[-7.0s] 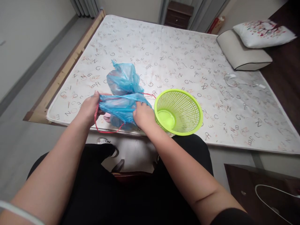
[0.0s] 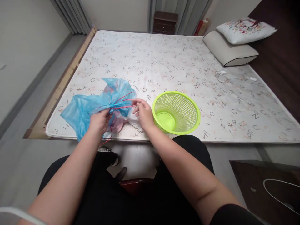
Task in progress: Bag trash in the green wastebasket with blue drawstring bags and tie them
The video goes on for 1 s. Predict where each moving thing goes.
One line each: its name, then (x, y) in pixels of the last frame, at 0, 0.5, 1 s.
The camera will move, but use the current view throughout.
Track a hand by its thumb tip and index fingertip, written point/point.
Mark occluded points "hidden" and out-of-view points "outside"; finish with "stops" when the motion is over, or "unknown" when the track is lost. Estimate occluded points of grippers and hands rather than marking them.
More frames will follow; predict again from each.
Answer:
left hand: (113, 109)/(109, 108) (118, 109)/(114, 107) (123, 116)/(121, 110)
right hand: (136, 105)/(130, 102) (131, 107)/(131, 104) (128, 112)/(129, 112)

